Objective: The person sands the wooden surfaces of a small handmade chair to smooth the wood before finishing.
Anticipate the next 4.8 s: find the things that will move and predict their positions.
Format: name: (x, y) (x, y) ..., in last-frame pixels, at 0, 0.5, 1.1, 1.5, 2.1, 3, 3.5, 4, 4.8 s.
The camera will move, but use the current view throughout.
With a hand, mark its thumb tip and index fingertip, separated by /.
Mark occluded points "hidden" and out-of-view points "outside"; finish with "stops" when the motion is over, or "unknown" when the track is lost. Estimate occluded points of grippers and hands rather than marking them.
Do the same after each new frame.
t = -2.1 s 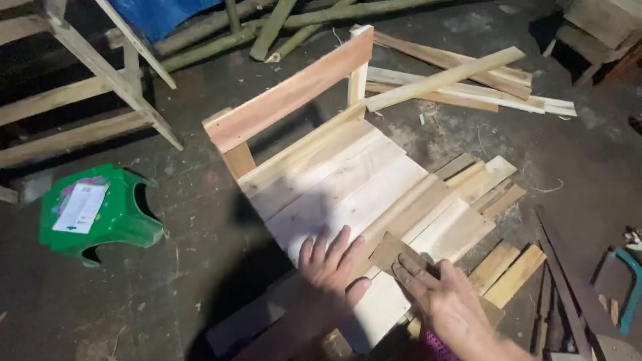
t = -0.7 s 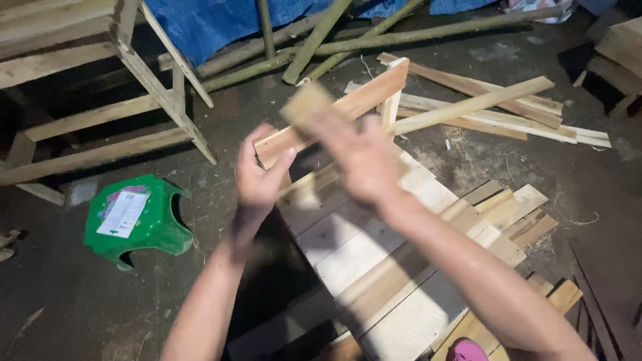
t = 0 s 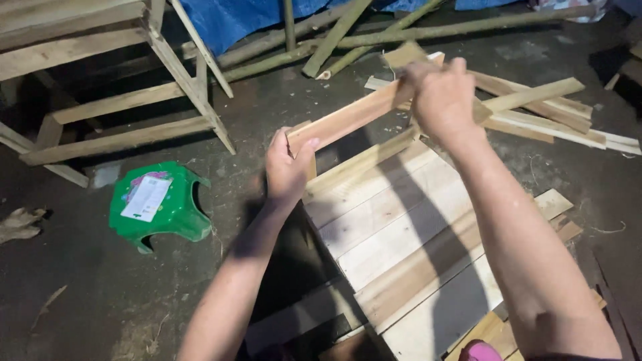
brown sandpaper strip: (426, 75) (438, 70) (389, 86) (439, 76) (377, 89) (431, 75) (427, 78) (439, 76) (442, 175)
left hand: (320, 142)/(307, 135) (314, 142)/(309, 132) (314, 142)/(307, 130) (322, 140)/(311, 134) (322, 139)/(313, 135) (317, 146)/(309, 129) (316, 146)/(313, 132) (324, 141)/(307, 133) (310, 214)/(304, 207)
right hand: (416, 85)/(409, 79) (435, 78)/(420, 73) (377, 92)/(377, 96) (429, 83)/(417, 75) (375, 105)/(361, 104) (420, 75)/(412, 76) (413, 76)/(412, 88) (437, 95)/(423, 81) (431, 191)/(436, 196)

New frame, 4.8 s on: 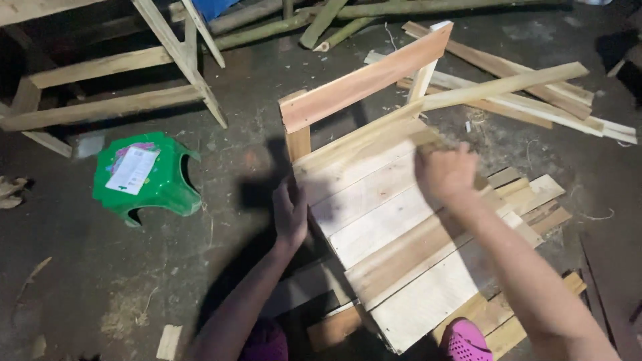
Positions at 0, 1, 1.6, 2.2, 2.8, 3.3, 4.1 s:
brown sandpaper strip: (441, 152) (452, 231) (444, 165) (460, 154) (440, 154) (439, 174) (418, 239)
left hand: (304, 189)/(299, 182) (372, 216)/(363, 188) (386, 214)/(373, 186) (389, 212)/(372, 182) (376, 204)/(367, 182) (361, 195)/(354, 174) (362, 197)/(355, 177)
right hand: (430, 168)/(434, 174) (454, 251)/(442, 234) (436, 175)/(428, 172) (440, 164)/(438, 160) (425, 163)/(422, 156) (421, 177)/(423, 180) (423, 255)/(409, 236)

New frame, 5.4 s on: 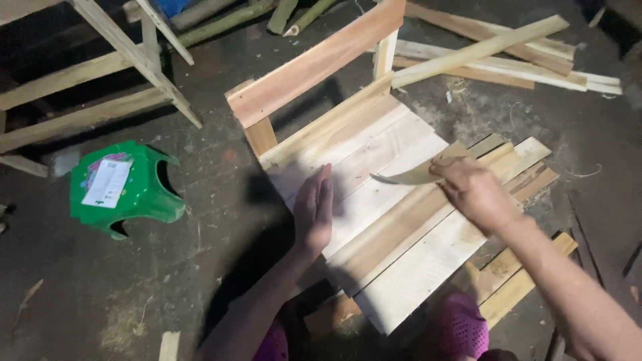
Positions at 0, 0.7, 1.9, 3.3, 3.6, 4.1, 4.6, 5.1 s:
brown sandpaper strip: (426, 170) (402, 195) (394, 177) (395, 187) (435, 164) (444, 207) (421, 141) (431, 165)
left hand: (326, 185)/(329, 168) (335, 188)/(335, 173) (347, 192)/(345, 181) (347, 193)/(338, 202) (347, 195)/(340, 199) (346, 201)/(340, 199) (351, 196)/(342, 199) (349, 196)/(341, 200)
right hand: (431, 190)/(428, 185) (407, 199)/(416, 178) (404, 173)/(406, 176) (406, 182)/(409, 186) (439, 158)/(448, 165) (442, 237)/(459, 203) (411, 159)/(420, 167) (419, 184)/(429, 189)

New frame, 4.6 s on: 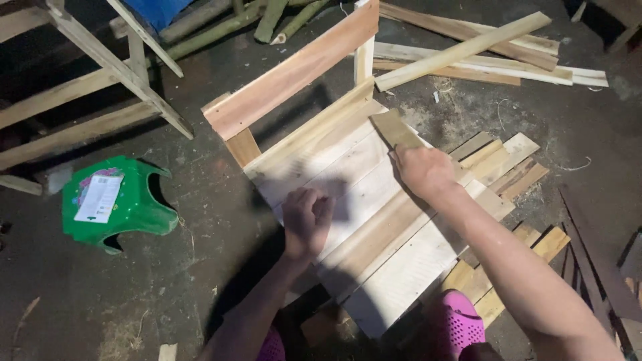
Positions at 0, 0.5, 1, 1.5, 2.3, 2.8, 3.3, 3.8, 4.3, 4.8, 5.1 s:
brown sandpaper strip: (405, 142) (415, 166) (402, 209) (398, 188) (424, 210) (423, 159) (440, 149) (400, 166) (343, 248) (323, 223) (325, 249)
left hand: (335, 201)/(327, 204) (335, 201)/(326, 205) (331, 202)/(326, 201) (333, 200)/(326, 204) (333, 200)/(328, 203) (333, 204)/(327, 203) (335, 202)/(330, 204) (332, 202)/(326, 204) (291, 220)/(269, 203) (285, 225)/(284, 216) (281, 222)/(292, 215)
right hand: (396, 161)/(405, 168) (404, 185)/(415, 190) (398, 227)/(404, 227) (394, 208)/(399, 206) (422, 234)/(431, 237) (421, 172)/(433, 187) (433, 171)/(439, 176) (394, 184)/(404, 190) (365, 271)/(356, 261) (326, 240)/(336, 252) (327, 276)/(342, 270)

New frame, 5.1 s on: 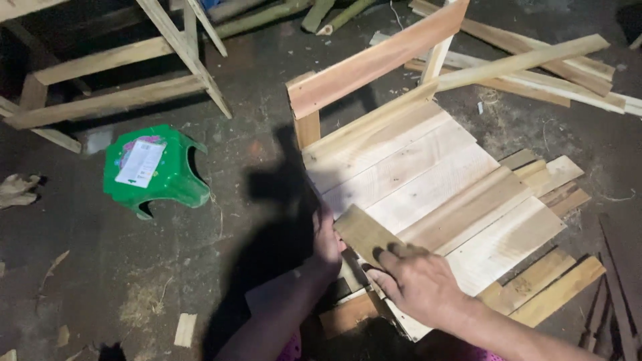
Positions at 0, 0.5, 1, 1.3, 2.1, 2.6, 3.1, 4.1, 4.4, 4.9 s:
brown sandpaper strip: (373, 243) (389, 253) (371, 210) (358, 230) (371, 186) (365, 195) (366, 233) (377, 250) (372, 185) (374, 219)
right hand: (375, 270)/(388, 266) (387, 253)/(410, 252) (385, 223)/(387, 215) (374, 239)/(378, 230) (384, 190)/(388, 187) (381, 199)/(385, 196) (383, 232)/(386, 231) (403, 248)/(402, 245) (384, 189)/(385, 192) (391, 222)/(393, 221)

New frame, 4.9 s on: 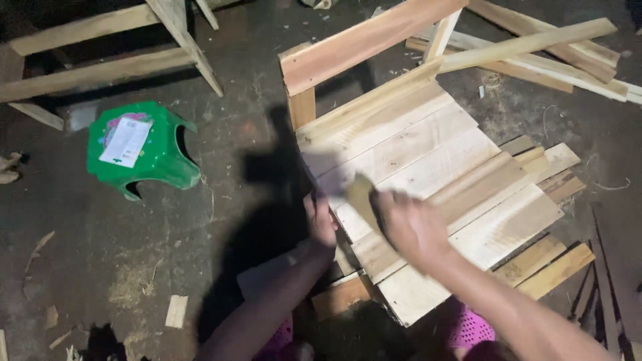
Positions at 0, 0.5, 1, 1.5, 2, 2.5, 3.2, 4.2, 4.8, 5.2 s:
brown sandpaper strip: (369, 205) (376, 250) (359, 218) (364, 188) (376, 192) (457, 198) (540, 174) (505, 169) (413, 138) (403, 149)
left hand: (322, 193)/(318, 196) (322, 196)/(328, 191) (323, 192)/(321, 194) (322, 194)/(322, 195) (320, 195)/(325, 194) (316, 195)/(324, 202) (316, 194)/(324, 195) (383, 280)/(363, 250) (354, 202)/(316, 169) (351, 203)/(315, 175)
right hand: (387, 208)/(389, 207) (402, 244)/(401, 242) (380, 217)/(382, 215) (381, 189)/(382, 188) (394, 194)/(397, 193) (467, 196)/(481, 209) (557, 173)/(570, 191) (485, 200)/(509, 165) (407, 145)/(399, 137) (412, 159)/(401, 151)

